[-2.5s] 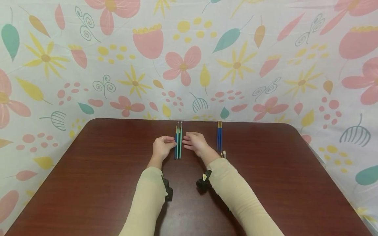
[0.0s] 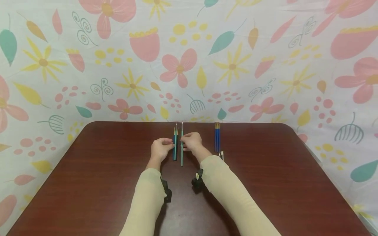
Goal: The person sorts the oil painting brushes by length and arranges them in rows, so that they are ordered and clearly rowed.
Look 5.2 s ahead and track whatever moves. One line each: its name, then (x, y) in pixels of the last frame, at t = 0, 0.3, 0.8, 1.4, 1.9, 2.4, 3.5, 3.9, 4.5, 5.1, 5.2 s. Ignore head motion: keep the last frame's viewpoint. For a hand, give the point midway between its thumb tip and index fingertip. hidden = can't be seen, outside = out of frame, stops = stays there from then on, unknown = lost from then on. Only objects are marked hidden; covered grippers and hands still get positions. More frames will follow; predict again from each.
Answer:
long teal paintbrush: (182, 144) (183, 145) (187, 146) (194, 149) (198, 151) (205, 153) (219, 158) (225, 161) (231, 166) (232, 171) (233, 173)
right hand: (188, 138) (189, 137) (193, 138) (198, 139) (203, 138) (209, 137) (224, 141) (230, 143) (235, 149) (237, 153) (238, 154)

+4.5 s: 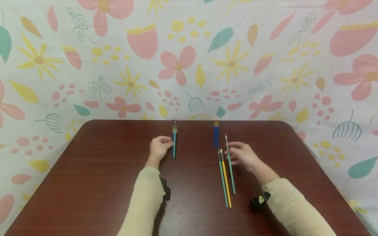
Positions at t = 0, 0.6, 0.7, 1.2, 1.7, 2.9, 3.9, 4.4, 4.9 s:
long teal paintbrush: (230, 164) (231, 169) (232, 171) (231, 175) (228, 179) (229, 179) (229, 179) (229, 179) hidden
right hand: (234, 147) (236, 151) (237, 151) (235, 156) (233, 160) (235, 158) (224, 145) (214, 140) (204, 136)

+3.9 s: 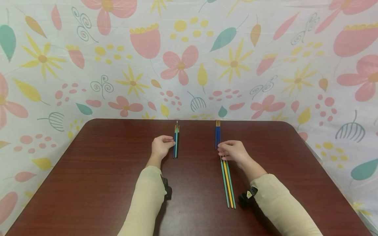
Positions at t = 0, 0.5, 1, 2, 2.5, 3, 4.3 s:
right hand: (226, 145) (216, 140) (206, 135) (192, 134) (189, 132) (188, 131) (183, 134)

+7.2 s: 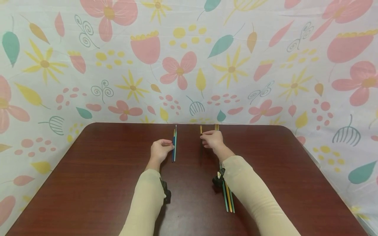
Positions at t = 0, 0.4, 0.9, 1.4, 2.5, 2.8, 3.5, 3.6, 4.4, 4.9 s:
short dark blue paintbrush: (201, 142) (208, 140) (215, 139) (221, 138) stops
right hand: (208, 135) (214, 133) (222, 131) (227, 130) (228, 130) (228, 130) (226, 129) (225, 129) (216, 130) (207, 132)

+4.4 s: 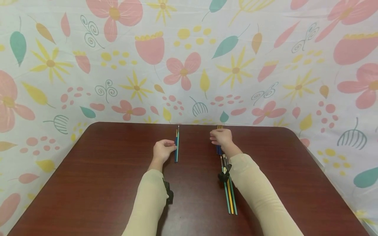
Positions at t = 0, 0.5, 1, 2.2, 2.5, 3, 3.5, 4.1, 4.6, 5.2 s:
long teal paintbrush: (178, 144) (178, 144) (178, 143) (178, 144) (178, 143) (178, 143) (177, 143) (180, 143) (186, 143) (191, 145)
right hand: (219, 131) (209, 133) (201, 134) (187, 136) (187, 136) (185, 137) (183, 137) (186, 137) (193, 134) (197, 134)

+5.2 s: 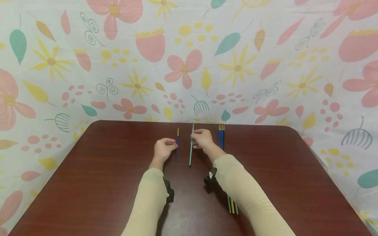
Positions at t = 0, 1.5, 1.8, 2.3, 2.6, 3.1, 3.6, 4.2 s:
long teal paintbrush: (192, 144) (204, 148) (208, 148) (217, 151) (221, 153) (228, 158) (234, 165) (236, 174)
right hand: (198, 133) (210, 136) (213, 136) (223, 138) (227, 140) (233, 146) (239, 153) (240, 162)

